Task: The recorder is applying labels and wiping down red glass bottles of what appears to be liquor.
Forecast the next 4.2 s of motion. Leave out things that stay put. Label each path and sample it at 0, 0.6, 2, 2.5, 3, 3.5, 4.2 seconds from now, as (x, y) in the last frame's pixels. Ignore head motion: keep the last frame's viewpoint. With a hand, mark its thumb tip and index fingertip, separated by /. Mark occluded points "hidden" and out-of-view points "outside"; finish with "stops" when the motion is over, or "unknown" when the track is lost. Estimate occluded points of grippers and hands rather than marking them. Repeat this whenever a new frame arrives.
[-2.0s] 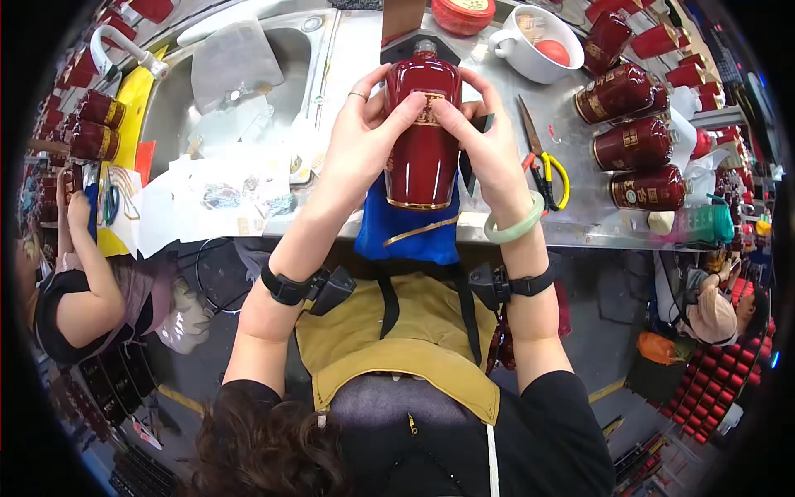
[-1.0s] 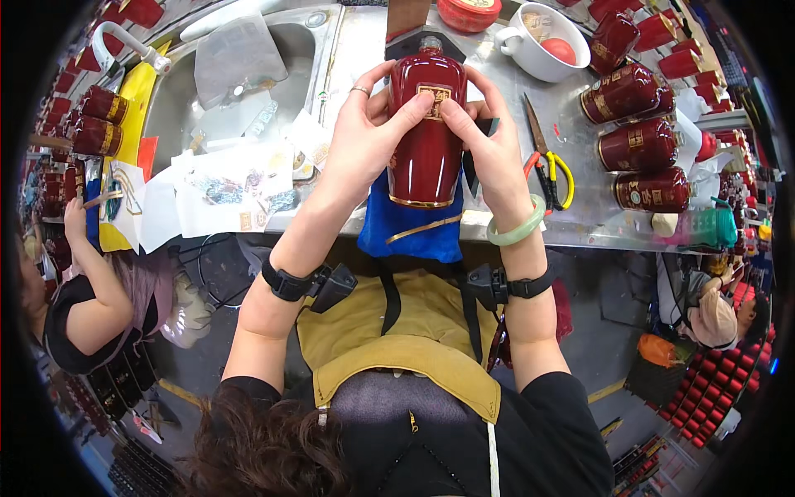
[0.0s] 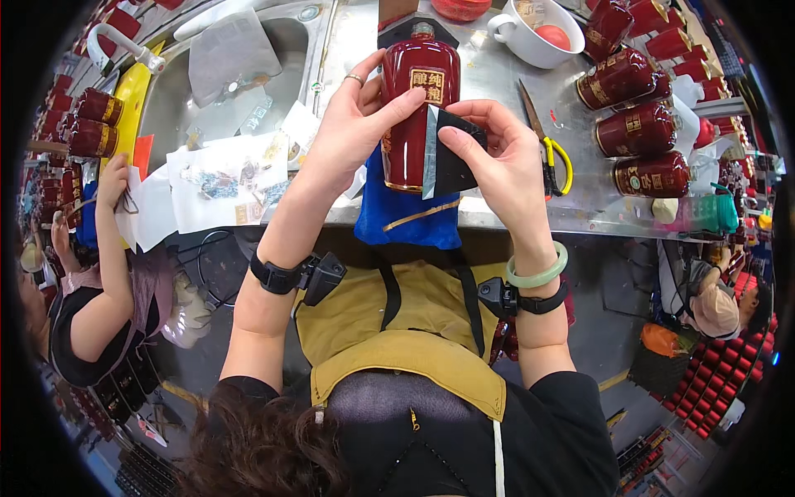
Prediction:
dark red glass liquor bottle: (419, 112) (433, 111) (421, 112) (421, 112) (420, 114) (424, 113) (438, 111)
black squeegee card with teal edge: (451, 153) (466, 156) (455, 150) (468, 143) (494, 82) (432, 47) hidden
square gold character label: (427, 87) (451, 89) (430, 85) (430, 88) (426, 88) (430, 88) (452, 96)
left hand: (418, 93)/(390, 56) (442, 102)/(406, 56) (413, 82)/(390, 58) (384, 69)/(384, 59) (440, 100)/(391, 59) (439, 97)/(393, 57) (454, 189)/(394, 105)
right hand: (444, 133)/(448, 113) (466, 133)/(469, 117) (445, 129)/(453, 110) (471, 117)/(471, 99) (505, 68)/(513, 39) (449, 57)/(439, 30) (474, 141)/(456, 129)

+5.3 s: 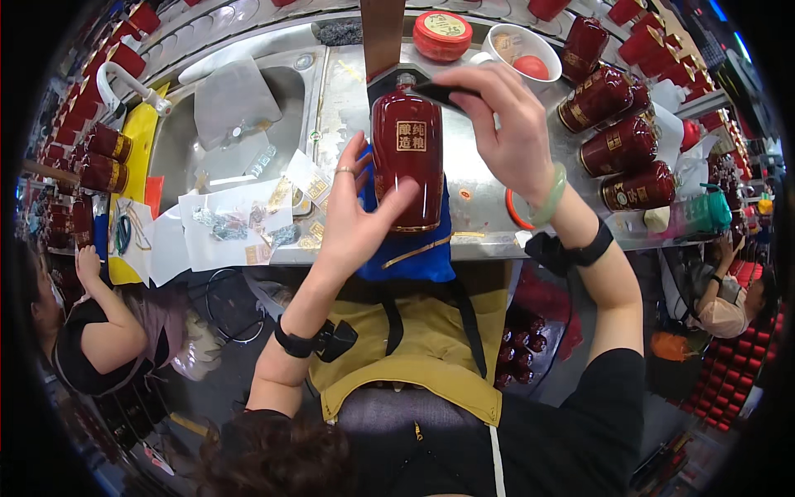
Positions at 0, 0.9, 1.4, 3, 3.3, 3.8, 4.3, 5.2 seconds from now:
black squeegee card with teal edge: (441, 94) (454, 124) (456, 128) (458, 131) (457, 129) (458, 126) (458, 124) (532, 122)
left hand: (411, 188)/(358, 135) (397, 120)/(384, 105) (398, 126)/(381, 108) (405, 130)/(380, 108) (404, 129)/(380, 108) (404, 130)/(380, 108) (400, 132)/(379, 109) (431, 204)/(362, 144)
right hand: (457, 99)/(442, 80) (412, 132)/(430, 98) (414, 134)/(429, 102) (417, 147)/(430, 100) (417, 146)/(428, 98) (418, 132)/(430, 100) (416, 125)/(429, 100) (414, 154)/(396, 136)

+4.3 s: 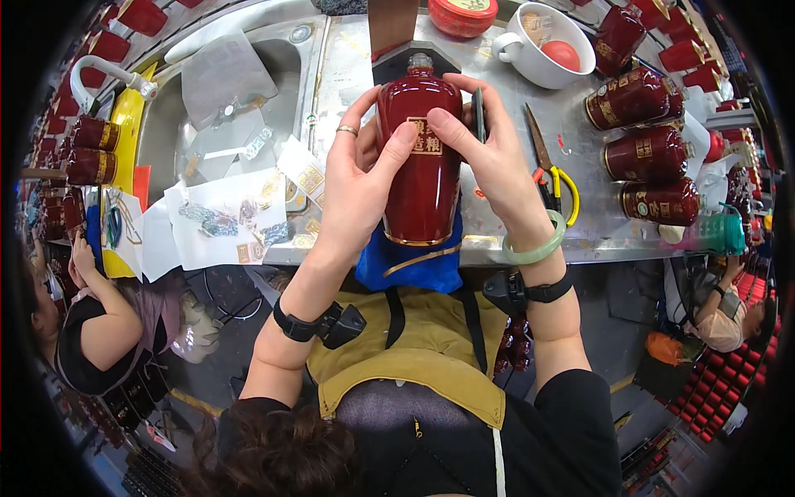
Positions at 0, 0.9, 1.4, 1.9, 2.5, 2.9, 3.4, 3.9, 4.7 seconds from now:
dark red glass liquor bottle: (420, 155) (415, 153) (411, 152) (415, 144) (523, 106) (505, 86) (499, 74) (509, 67) (514, 89)
dark red glass liquor bottle: (646, 154) (646, 154) (646, 154) (646, 153) (632, 145) (573, 129) (557, 147) (556, 130) (562, 140)
black squeegee card with teal edge: (478, 117) (567, 127) (618, 139) (685, 151) (692, 124) (626, 86) (617, 101) (607, 80) hidden
square gold character label: (424, 137) (416, 129) (412, 125) (409, 119) (518, 115) (500, 97) (496, 82) (507, 76) (520, 85)
left hand: (410, 125)/(385, 92) (441, 208)/(364, 134) (410, 118)/(381, 88) (420, 114)/(388, 93) (543, 165)/(522, 68) (515, 127)/(511, 50) (501, 119)/(486, 44) (504, 105)/(494, 40) (501, 95)/(488, 31)
right hand: (429, 117)/(444, 84) (425, 156)/(404, 134) (626, 126)/(621, 106) (676, 140)/(688, 132) (681, 120)/(681, 109) (606, 84)/(608, 70) (595, 97)/(602, 85) (591, 79)/(603, 75) (603, 93)/(613, 98)

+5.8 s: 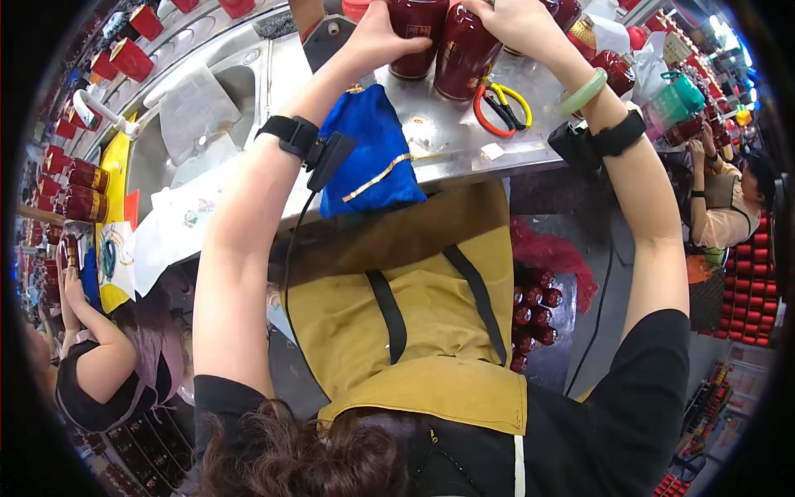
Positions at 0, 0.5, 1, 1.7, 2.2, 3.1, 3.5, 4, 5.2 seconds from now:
dark red glass liquor bottle: (416, 34) (380, 45) (352, 111) (352, 100) stops
black squeegee card with teal edge: hidden (491, 28) (396, 106) (397, 95) (400, 92) (445, 91) (478, 96) (531, 134) (656, 187)
square gold character label: (417, 32) (381, 45) (343, 82) (345, 73) (343, 70) stops
left hand: (433, 39)/outside (408, 70)/(348, 8) (350, 102)/(332, 80) (332, 95)/(323, 76) (336, 90)/(293, 62) (272, 151)/(280, 116) (282, 135)/(284, 118) (447, 146)/(435, 24) (201, 123)/(198, 115)
right hand: outside (441, 17)/outside (363, 90)/(374, 67) (365, 84)/(375, 58) (364, 89)/(379, 56) (420, 98)/(412, 79) (431, 119)/(424, 97) (511, 108)/(512, 103) (670, 171)/(666, 169)

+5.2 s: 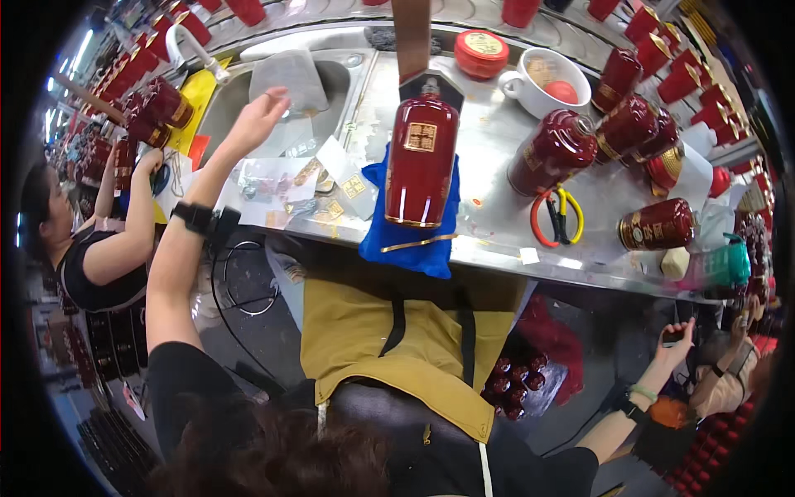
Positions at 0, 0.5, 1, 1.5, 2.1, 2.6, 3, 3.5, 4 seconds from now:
black squeegee card with teal edge: (672, 335) (596, 294) (498, 207) (497, 206) (476, 176) (471, 159) stops
left hand: (291, 102)/(291, 90) (303, 132)/(291, 139) (383, 207)/(409, 170) (405, 207)/(425, 170) (415, 151)/(425, 124) (417, 141)/(418, 129) (415, 148)/(415, 138) stops
right hand: (692, 327)/(689, 323) (593, 268)/(591, 264) (466, 187)/(467, 173) (465, 184)/(467, 171) (441, 164)/(451, 142) (442, 145)/(445, 134) (443, 148)/(444, 139) stops

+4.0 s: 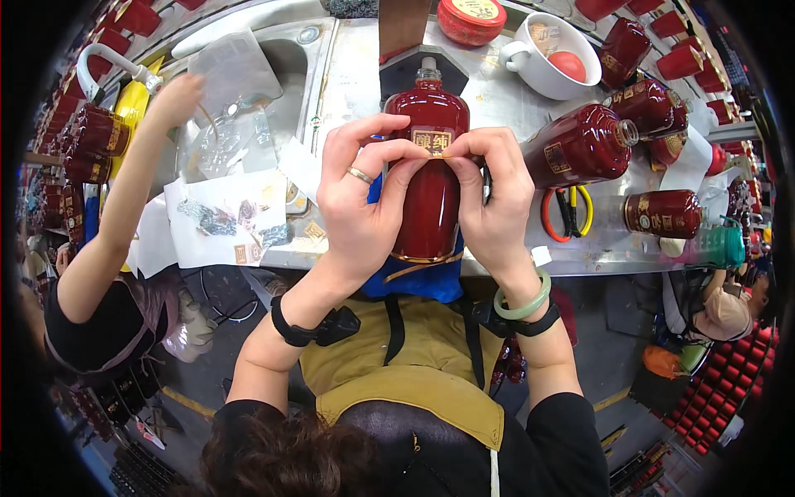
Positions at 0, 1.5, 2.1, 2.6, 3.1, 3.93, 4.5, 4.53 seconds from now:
black squeegee card with teal edge: (484, 178) (514, 199) (490, 126) (455, 157) (459, 127) (467, 121) (483, 130) (478, 127)
left hand: (414, 160)/(414, 152) (417, 189)/(415, 162) (440, 159)/(392, 100) (414, 135)/(394, 102) (398, 122)/(397, 103) (392, 138)/(395, 126) (454, 185)/(389, 104) (454, 179)/(390, 101)
right hand: (451, 157)/(455, 150) (485, 178)/(463, 167) (482, 121)/(487, 81) (473, 176)/(472, 152) (482, 158)/(471, 130) (470, 121)/(473, 94) (499, 114)/(502, 92) (495, 108)/(500, 86)

